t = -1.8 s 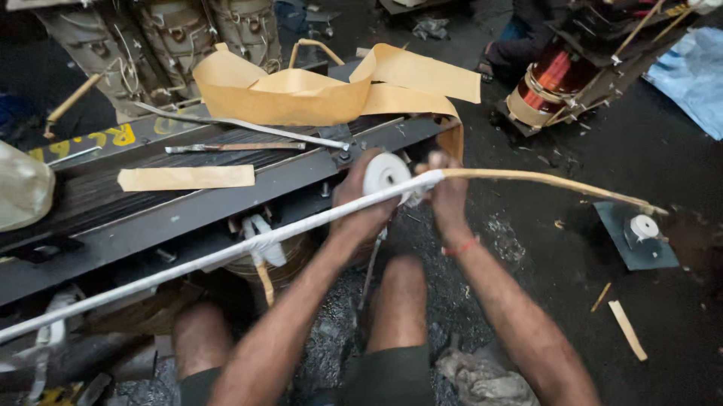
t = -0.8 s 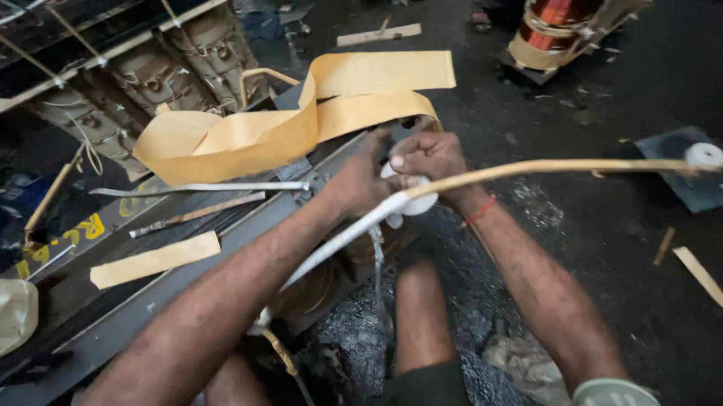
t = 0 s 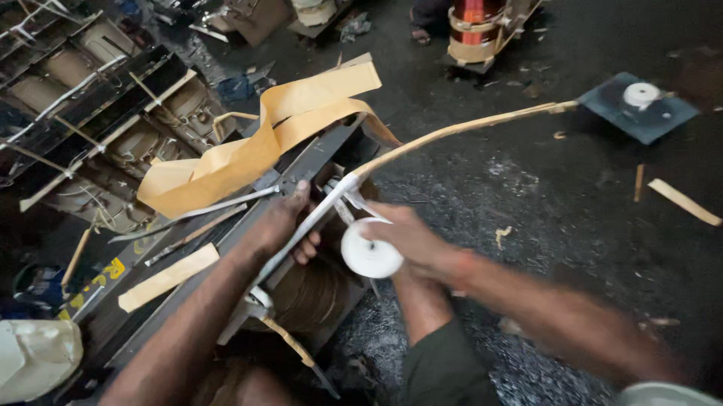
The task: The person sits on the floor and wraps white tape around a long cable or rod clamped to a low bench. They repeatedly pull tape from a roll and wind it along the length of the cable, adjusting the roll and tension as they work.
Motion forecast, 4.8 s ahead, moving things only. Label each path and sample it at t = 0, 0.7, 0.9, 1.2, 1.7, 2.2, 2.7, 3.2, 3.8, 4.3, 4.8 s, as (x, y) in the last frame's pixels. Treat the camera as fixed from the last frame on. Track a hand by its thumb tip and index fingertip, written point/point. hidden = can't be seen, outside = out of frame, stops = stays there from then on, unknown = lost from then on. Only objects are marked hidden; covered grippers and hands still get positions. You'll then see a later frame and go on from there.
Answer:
white tape roll: (372, 247) (338, 156) (314, 202) (327, 224) (419, 187) (394, 172) (345, 159) (310, 216) (408, 196) (349, 149) (312, 179)
left hand: (307, 189)/(319, 226) (344, 167)/(336, 118) (318, 193)/(322, 176) (310, 207)/(316, 201) (320, 161)/(337, 170) (342, 135)/(357, 149) (348, 157)/(335, 131) (303, 204)/(313, 201) (346, 195)/(362, 139) (337, 161)/(313, 119) (314, 175)/(321, 168)
right hand: (369, 228)/(358, 211) (350, 133)/(353, 138) (363, 176)/(374, 162) (329, 194)/(359, 180) (413, 174)/(406, 169) (402, 155)/(394, 145) (337, 136)/(337, 144) (321, 194)/(347, 170) (402, 183)/(396, 171) (340, 130)/(334, 126) (357, 167)/(357, 161)

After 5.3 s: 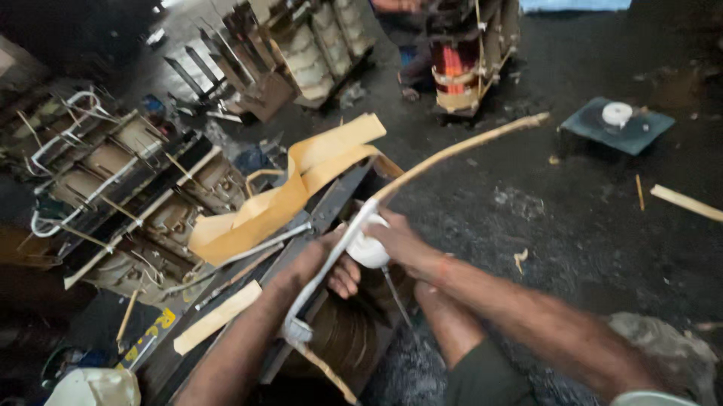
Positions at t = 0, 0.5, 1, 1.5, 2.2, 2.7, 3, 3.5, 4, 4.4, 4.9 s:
white tape roll: (368, 241) (378, 173) (371, 169) (383, 208) (363, 202) (349, 199) (397, 242) (382, 218) (368, 197) (472, 255) (401, 179)
left hand: (338, 226)/(356, 253) (381, 195)/(351, 160) (382, 168)/(364, 172) (371, 169)/(362, 165) (364, 203)/(347, 195) (359, 169)/(348, 170) (392, 221)/(355, 199) (356, 173)/(348, 171) (375, 167)/(364, 171) (384, 208)/(385, 214) (389, 204)/(398, 185)
right hand: (363, 225)/(357, 214) (362, 160)/(366, 169) (379, 143)/(375, 139) (388, 195)/(374, 192) (414, 221)/(379, 228) (362, 174)/(347, 175) (407, 230)/(382, 229) (416, 237)/(397, 224) (365, 197)/(368, 174) (454, 242)/(444, 216) (372, 172)/(366, 153)

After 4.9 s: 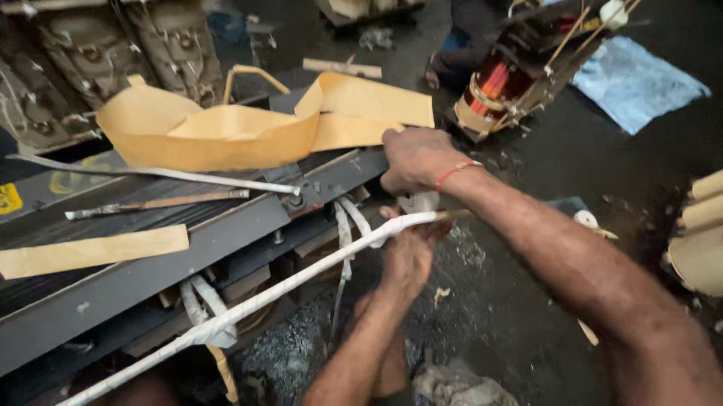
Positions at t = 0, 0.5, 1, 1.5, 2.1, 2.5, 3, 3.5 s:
white tape roll: (419, 203) (417, 269) (510, 264) (437, 223) (491, 298) (436, 190) (430, 274) (441, 171)
left hand: (387, 220)/(407, 203) (409, 273)/(409, 242) (404, 268)/(415, 244) (425, 232)/(429, 201) (421, 295)/(442, 284) (412, 186)/(427, 170) (433, 292)/(446, 268) (413, 183)/(434, 167)
right hand: (397, 178)/(400, 149) (425, 228)/(452, 196) (499, 244)/(496, 212) (415, 168)/(425, 161) (488, 280)/(487, 245) (404, 161)/(404, 157) (435, 279)/(450, 238) (427, 124)/(431, 117)

